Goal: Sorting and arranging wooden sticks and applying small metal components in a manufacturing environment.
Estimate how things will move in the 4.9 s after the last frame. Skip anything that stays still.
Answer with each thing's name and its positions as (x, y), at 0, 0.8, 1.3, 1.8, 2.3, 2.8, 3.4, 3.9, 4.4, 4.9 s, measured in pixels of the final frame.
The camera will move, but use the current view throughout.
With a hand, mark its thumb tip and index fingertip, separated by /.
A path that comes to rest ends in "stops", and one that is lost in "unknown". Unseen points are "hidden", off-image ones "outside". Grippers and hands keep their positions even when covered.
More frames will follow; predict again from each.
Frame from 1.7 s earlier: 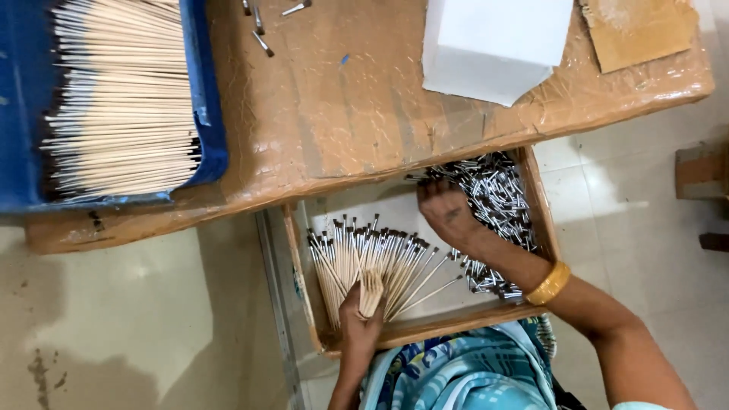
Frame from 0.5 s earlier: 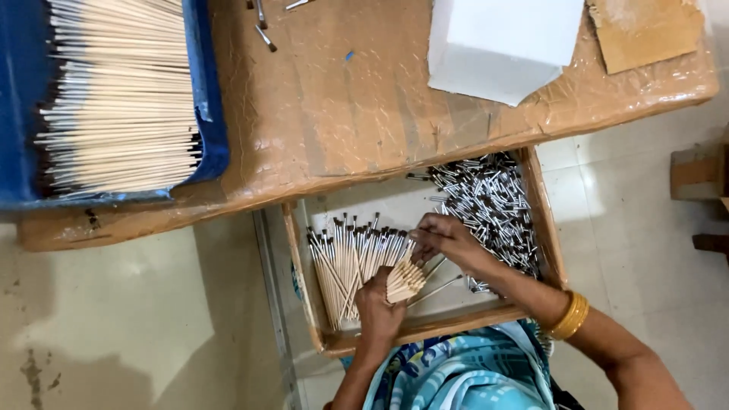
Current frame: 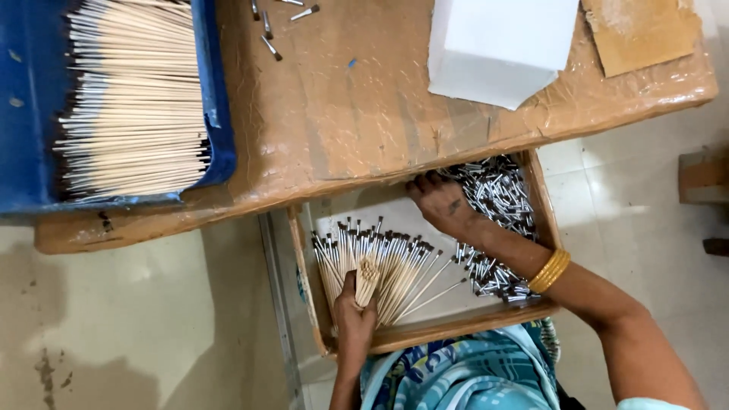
bundle of wooden sticks: (366, 281) (368, 279) (393, 284) (389, 285) (365, 286) (375, 284) (376, 288) (407, 294) (354, 286) (368, 284)
wooden brush handle: hidden (398, 258) (409, 258) (409, 257) (430, 284) (430, 284) (430, 284) (430, 284) hidden hidden
metal brush tip: hidden (418, 212) (417, 240) (417, 241) (415, 234) hidden hidden hidden hidden hidden
left hand: (371, 294)/(350, 269) (389, 275)/(392, 263) (401, 279)/(399, 267) (401, 276)/(399, 267) (384, 293)/(384, 289) (396, 282)/(399, 270) (396, 290)/(400, 280) (404, 294)/(404, 273) (371, 289)/(368, 273) (386, 289)/(383, 281)
right hand: (421, 199)/(415, 184) (420, 213)/(420, 215) (419, 232)/(419, 239) (421, 235)/(421, 239) (427, 189)/(412, 171) (428, 228)/(425, 230) (430, 238)/(429, 241) (419, 238)/(421, 243) (391, 310)/(391, 296) (459, 239)/(451, 226)

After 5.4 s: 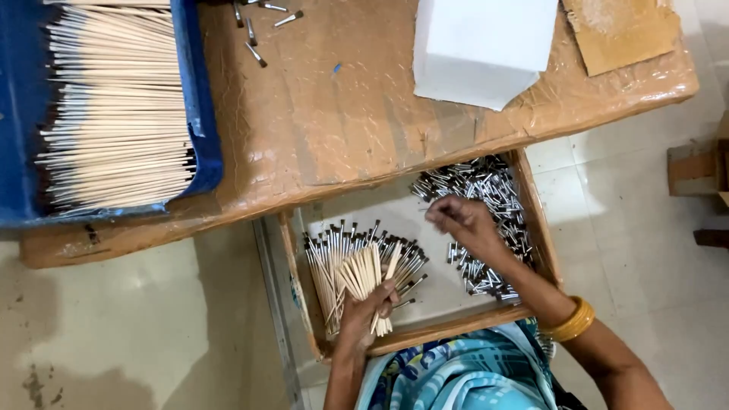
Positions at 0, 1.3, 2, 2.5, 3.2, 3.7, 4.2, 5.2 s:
bundle of wooden sticks: (366, 282) (393, 291) (361, 284) (341, 280) (358, 276) (372, 281) (377, 279) (369, 279)
wooden brush handle: (393, 263) (413, 265) hidden hidden hidden hidden hidden hidden
left hand: (388, 283)/(387, 280) (397, 296)/(393, 284) unknown
right hand: (431, 218)/(431, 214) (422, 245)/(424, 250) (447, 218)/(442, 202) (541, 191)/(596, 147) (427, 194)/(426, 193) (428, 201)/(428, 195) (430, 223)/(430, 228) (424, 222)/(421, 226)

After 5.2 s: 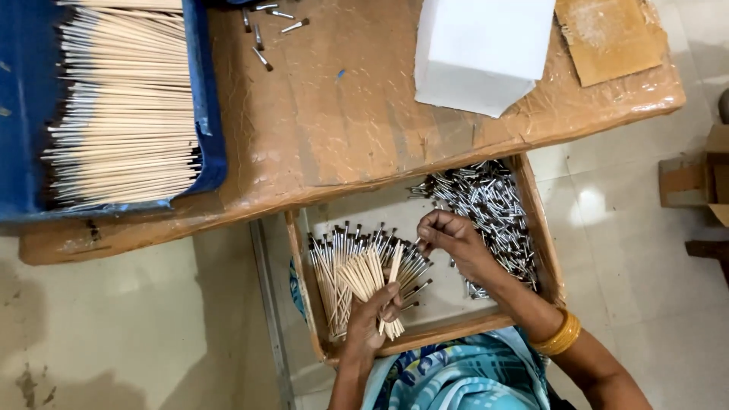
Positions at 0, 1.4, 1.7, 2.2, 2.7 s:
bundle of wooden sticks: (370, 287) (364, 288) (366, 282) (370, 292) (389, 293)

